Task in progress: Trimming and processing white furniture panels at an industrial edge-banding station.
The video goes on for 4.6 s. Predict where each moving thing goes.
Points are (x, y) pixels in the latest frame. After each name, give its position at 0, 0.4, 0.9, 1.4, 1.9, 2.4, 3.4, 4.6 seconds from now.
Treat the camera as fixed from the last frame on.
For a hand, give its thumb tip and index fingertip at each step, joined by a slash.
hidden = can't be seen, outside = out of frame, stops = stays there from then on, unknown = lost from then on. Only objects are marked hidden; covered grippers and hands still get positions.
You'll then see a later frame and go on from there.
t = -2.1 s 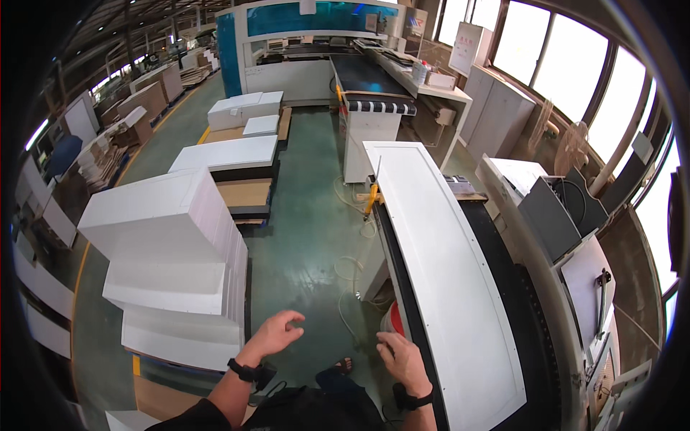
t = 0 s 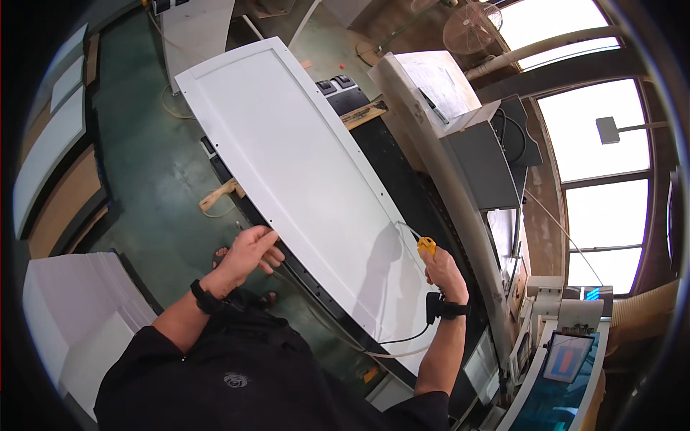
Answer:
long white drilled panel: (307, 183) (307, 180) (322, 210) (336, 228) (318, 181) (318, 181) (314, 160) (42, 252)
yellow air blow gun: (426, 248) (411, 221) (260, 226) (459, 376) (373, 342) (240, 196) (217, 205) (217, 205)
left hand: (276, 235)/(279, 245) (276, 230)/(277, 242) (259, 223)/(266, 229) (268, 220)/(268, 230) (275, 245)/(277, 253) (221, 256)/(226, 260) (315, 240)/(313, 238) (70, 383)/(55, 356)
right hand: (423, 251)/(426, 262) (407, 225)/(413, 238) (268, 246)/(276, 234) (455, 376)/(450, 380) (358, 352)/(363, 337) (236, 198)/(240, 188) (403, 225)/(410, 222) (230, 180)/(245, 141)

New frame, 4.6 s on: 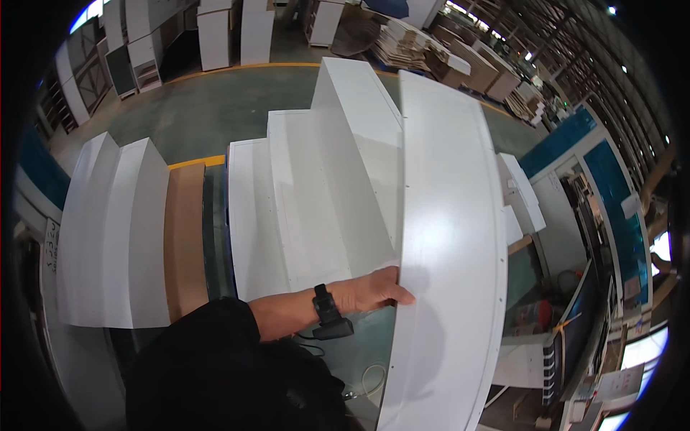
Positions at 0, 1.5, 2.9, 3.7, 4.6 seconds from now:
long white drilled panel: (451, 264) (276, 212) (292, 215) (291, 216) (296, 205)
left hand: (415, 301)/(431, 288) (237, 199)/(246, 203) (268, 206)/(260, 211) (264, 206)/(257, 210) (262, 272)/(259, 273)
right hand: outside (330, 315)/(334, 318) (316, 293)/(312, 310) (312, 290)/(314, 306) (325, 307)/(327, 314)

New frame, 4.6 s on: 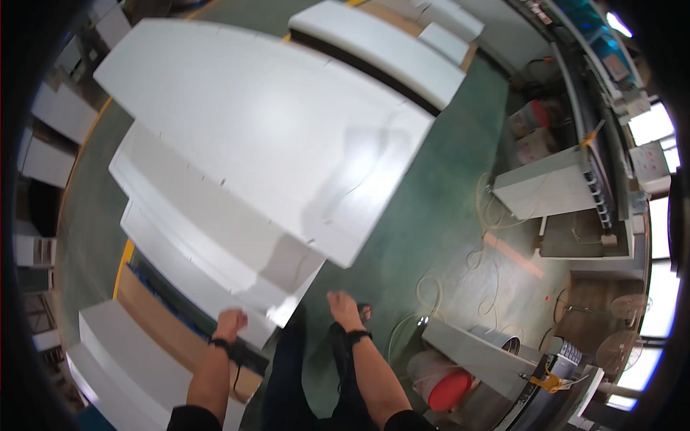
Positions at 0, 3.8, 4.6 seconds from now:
right hand: (325, 295)/(334, 297) (292, 407)/(291, 401) (295, 405)/(292, 397)

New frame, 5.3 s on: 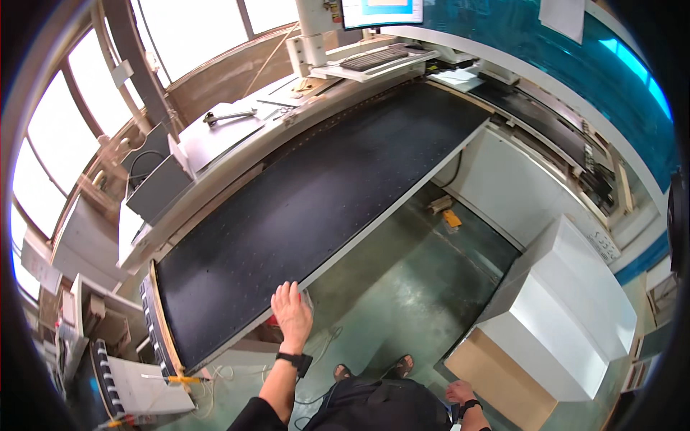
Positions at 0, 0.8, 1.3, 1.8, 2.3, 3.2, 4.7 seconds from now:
left hand: (303, 304)/(295, 283) (329, 273)/(327, 254) (330, 286)/(325, 269) (298, 282)/(291, 273) (270, 273)/(264, 278) stops
right hand: (450, 387)/(447, 389) (451, 337)/(449, 339) (433, 252)/(432, 251) (417, 195)/(418, 186) (412, 199)/(408, 191) (405, 176)/(405, 175) (404, 175)/(404, 173)

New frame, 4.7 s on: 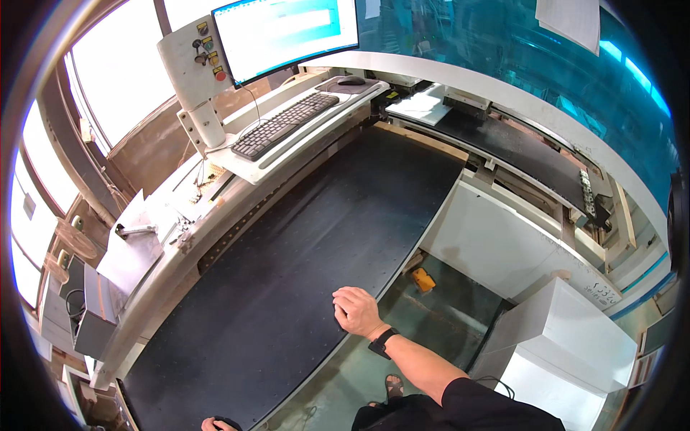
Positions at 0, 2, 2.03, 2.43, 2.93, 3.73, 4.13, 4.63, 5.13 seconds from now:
long white drilled panel: (420, 107) (420, 107) (420, 107) (420, 107) (420, 107) (305, 259) (303, 326) (254, 377) (191, 406)
left hand: (215, 421)/(212, 418) (214, 421)/(211, 418) (214, 421)/(211, 418) (215, 422)/(210, 419) (219, 422)/(214, 419) (217, 421)/(214, 419) outside outside outside
right hand: (338, 304)/(338, 301) (334, 304)/(338, 303) (334, 304)/(339, 303) (337, 304)/(340, 303) (326, 289)/(324, 276) (311, 326)/(311, 304) (385, 375)/(384, 371) (393, 297)/(387, 310) (231, 427)/(229, 425)

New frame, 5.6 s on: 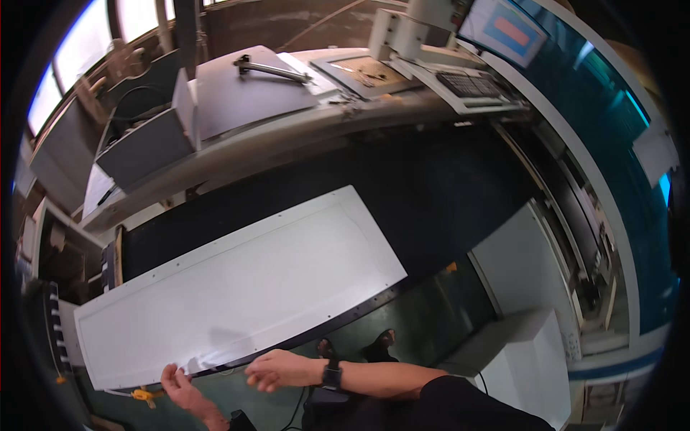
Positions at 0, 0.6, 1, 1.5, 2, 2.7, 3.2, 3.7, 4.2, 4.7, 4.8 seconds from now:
long white drilled panel: (248, 291) (347, 277) stops
long glossy white panel: (511, 403) (511, 403) (511, 403) (501, 402) (520, 409) (567, 387) (556, 389) (541, 402) (562, 398) (577, 302) (574, 281)
left hand: (172, 375)/(166, 369) (292, 260)/(290, 251) (400, 300)/(393, 288) (425, 345)/(422, 339) (475, 367)/(492, 366) (558, 317)/(556, 313) (562, 314)/(560, 310) (535, 340)/(538, 340) (493, 286)/(492, 280) (402, 263)/(394, 265) (379, 265)/(374, 264)
right hand: (252, 364)/(249, 375) (468, 354)/(461, 351) (466, 389)/(459, 389) (459, 384)/(447, 386) (471, 393)/(461, 392) (515, 375)/(509, 373) (504, 382)/(498, 379) (517, 425)/(514, 419) (521, 413)/(521, 407) (549, 334)/(549, 324) (547, 307)/(546, 298)

